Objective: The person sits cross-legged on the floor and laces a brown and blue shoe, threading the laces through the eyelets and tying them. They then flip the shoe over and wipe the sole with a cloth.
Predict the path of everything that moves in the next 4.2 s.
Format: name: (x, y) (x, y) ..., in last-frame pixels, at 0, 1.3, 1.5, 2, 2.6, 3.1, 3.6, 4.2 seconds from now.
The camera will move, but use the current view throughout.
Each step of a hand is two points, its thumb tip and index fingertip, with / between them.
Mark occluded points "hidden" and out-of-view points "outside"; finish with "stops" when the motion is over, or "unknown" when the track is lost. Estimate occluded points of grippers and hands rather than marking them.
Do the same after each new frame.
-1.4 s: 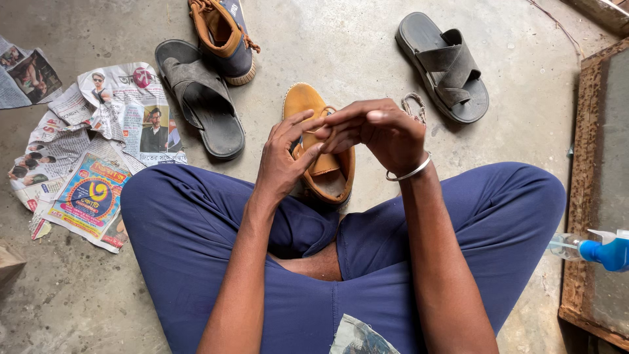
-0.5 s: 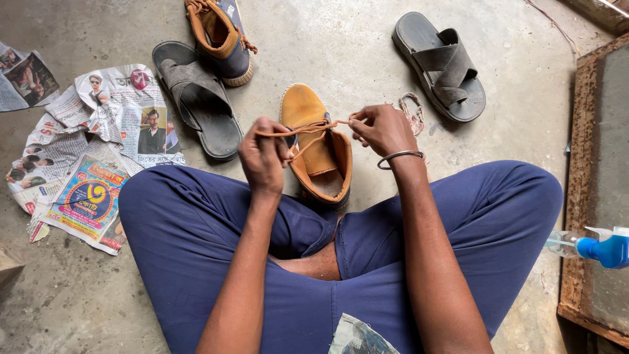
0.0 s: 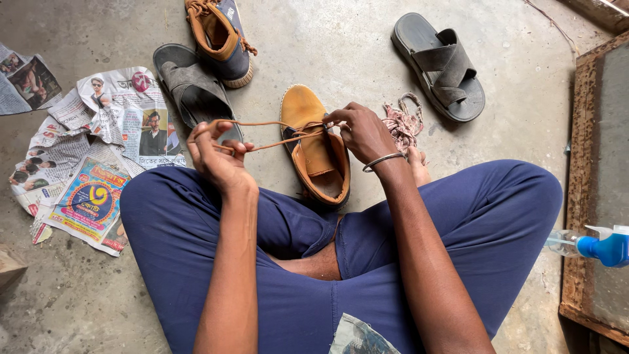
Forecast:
brown shoelace: (290, 132) (305, 131) (306, 131) (311, 129) (322, 126) (314, 129) (322, 128) (329, 128)
left hand: (204, 130)/(205, 126) (315, 162)/(266, 124) (312, 160)/(266, 125) (268, 130)/(255, 138) (313, 131)/(315, 128) (290, 133)/(297, 119) (286, 138)/(286, 130) (276, 127)/(281, 140)
right hand: (342, 126)/(326, 121) (335, 120)/(341, 124) (337, 131)/(342, 134) (358, 96)/(360, 100) (343, 128)/(345, 130) (337, 137)/(339, 123) (373, 95)/(381, 107) (411, 81)/(398, 73)

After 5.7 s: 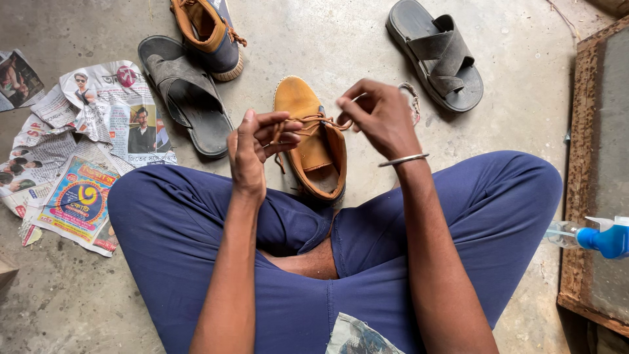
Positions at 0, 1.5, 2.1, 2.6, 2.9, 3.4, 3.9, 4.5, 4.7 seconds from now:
left hand: (247, 113)/(285, 116) (313, 148)/(301, 137) (311, 148)/(302, 132) (316, 147)/(311, 131) (320, 146)/(318, 137) (317, 147)/(310, 143) (283, 129)/(286, 139) (323, 153)/(319, 134) (314, 139)/(307, 137)
right hand: (341, 97)/(343, 102) (336, 119)/(338, 125) (324, 130)/(328, 133) (328, 139)/(328, 137) (336, 137)/(333, 133) (347, 120)/(347, 119) (332, 175)/(352, 177) (332, 175)/(354, 183) (334, 176)/(354, 182)

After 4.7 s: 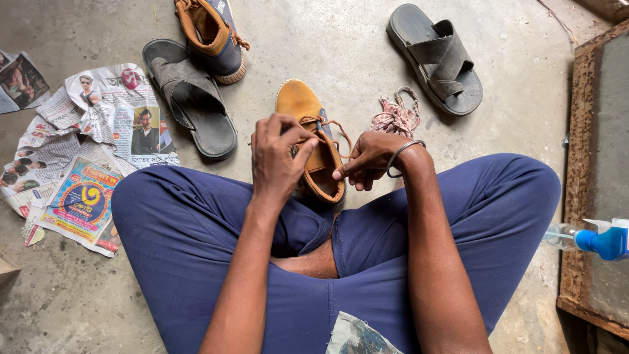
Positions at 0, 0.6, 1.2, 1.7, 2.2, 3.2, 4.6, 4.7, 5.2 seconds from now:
brown shoelace: (313, 124) (310, 125) (311, 125) (302, 127) (294, 133) (290, 127) (303, 129) (301, 130) (297, 130)
left hand: (316, 141)/(309, 140) (320, 153)/(312, 142) (328, 157)/(318, 146) (306, 153)/(299, 160) (337, 209)/(322, 208) (336, 149)/(313, 132) (311, 159)/(311, 146) (323, 163)/(315, 140) (330, 168)/(321, 164)
right hand: (337, 178)/(356, 184) (337, 180)/(359, 184) (335, 180)/(356, 181) (335, 182)/(354, 180) (336, 181)/(352, 181) (339, 178)/(347, 177) (347, 143)/(344, 151) (345, 140)/(343, 150) (332, 168)/(344, 158)

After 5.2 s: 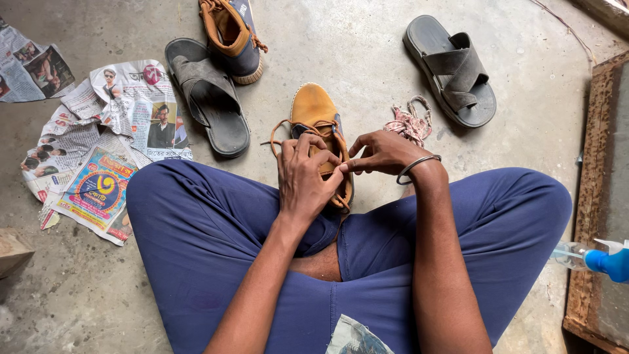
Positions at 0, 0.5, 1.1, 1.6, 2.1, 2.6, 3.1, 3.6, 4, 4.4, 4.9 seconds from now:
brown shoelace: (313, 130) (323, 138) (332, 135) (350, 132) (346, 136) (344, 136) (347, 145) (339, 137) (333, 134) (328, 131) (327, 132)
left hand: (342, 169)/(333, 164) (269, 172)/(276, 197) (301, 160)/(330, 179) (323, 146)/(322, 140) (357, 171)/(338, 133) (346, 169)/(333, 139) (345, 169)/(332, 154) (343, 171)/(322, 127) stops
right hand: (344, 170)/(356, 160) (346, 169)/(360, 163) (351, 155)/(347, 158) (465, 72)/(448, 70) (423, 104)/(424, 98) (438, 99)/(432, 97) (476, 80)/(485, 69) (379, 110)/(373, 105) (361, 127)/(363, 125) (347, 125)/(348, 121) (347, 131)/(351, 130)

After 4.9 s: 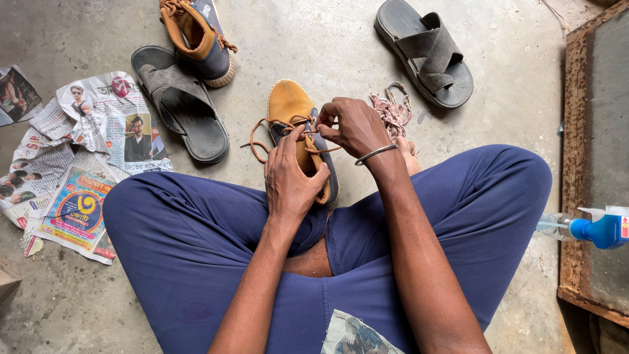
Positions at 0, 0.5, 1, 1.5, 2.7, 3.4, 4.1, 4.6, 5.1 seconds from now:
brown shoelace: (301, 129) (301, 128) (301, 128) (290, 125) (286, 138) (297, 133) (291, 137) (277, 140) (282, 139)
left hand: (323, 165)/(299, 126) (324, 165)/(300, 127) (327, 166)/(303, 125) (305, 145)/(304, 130) (203, 150)/(199, 150) (293, 152)/(285, 150) (252, 133)/(255, 156) (194, 144)/(213, 159) (214, 144)/(230, 161)
right hand: (320, 126)/(325, 124) (319, 132)/(319, 127) (318, 133)/(320, 128) (317, 131)/(320, 126) (318, 117)/(325, 122) (319, 115)/(318, 111) (318, 180)/(340, 174) (320, 179)/(339, 176) (315, 172)/(321, 138)

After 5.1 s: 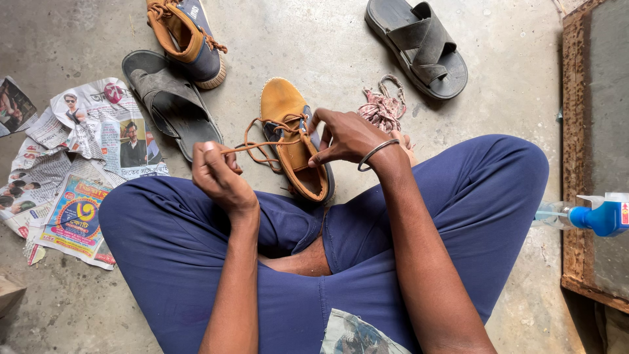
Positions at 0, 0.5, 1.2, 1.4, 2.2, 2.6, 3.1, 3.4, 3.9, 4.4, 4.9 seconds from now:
brown shoelace: (275, 138) (281, 131) (283, 130) (285, 129) (286, 130) (286, 131) (283, 128) (285, 130) (288, 132) (281, 129) (281, 130)
left hand: (206, 145)/(224, 162) (299, 150)/(294, 143) (310, 150)/(308, 143) (310, 154)/(310, 150) (310, 150)/(306, 145) (315, 161)/(311, 156) (309, 150)/(301, 138) (315, 156)/(312, 152) (284, 161)/(287, 188) (275, 148)/(278, 160) (295, 155)/(288, 150)
right hand: (311, 169)/(316, 134) (313, 162)/(312, 132) (317, 158)/(316, 133) (317, 159)/(318, 134) (317, 173)/(342, 171) (322, 173)/(337, 164) (317, 176)/(339, 168) (320, 173)/(337, 164) (330, 141)/(337, 143) (304, 147)/(314, 135) (311, 163)/(314, 149)

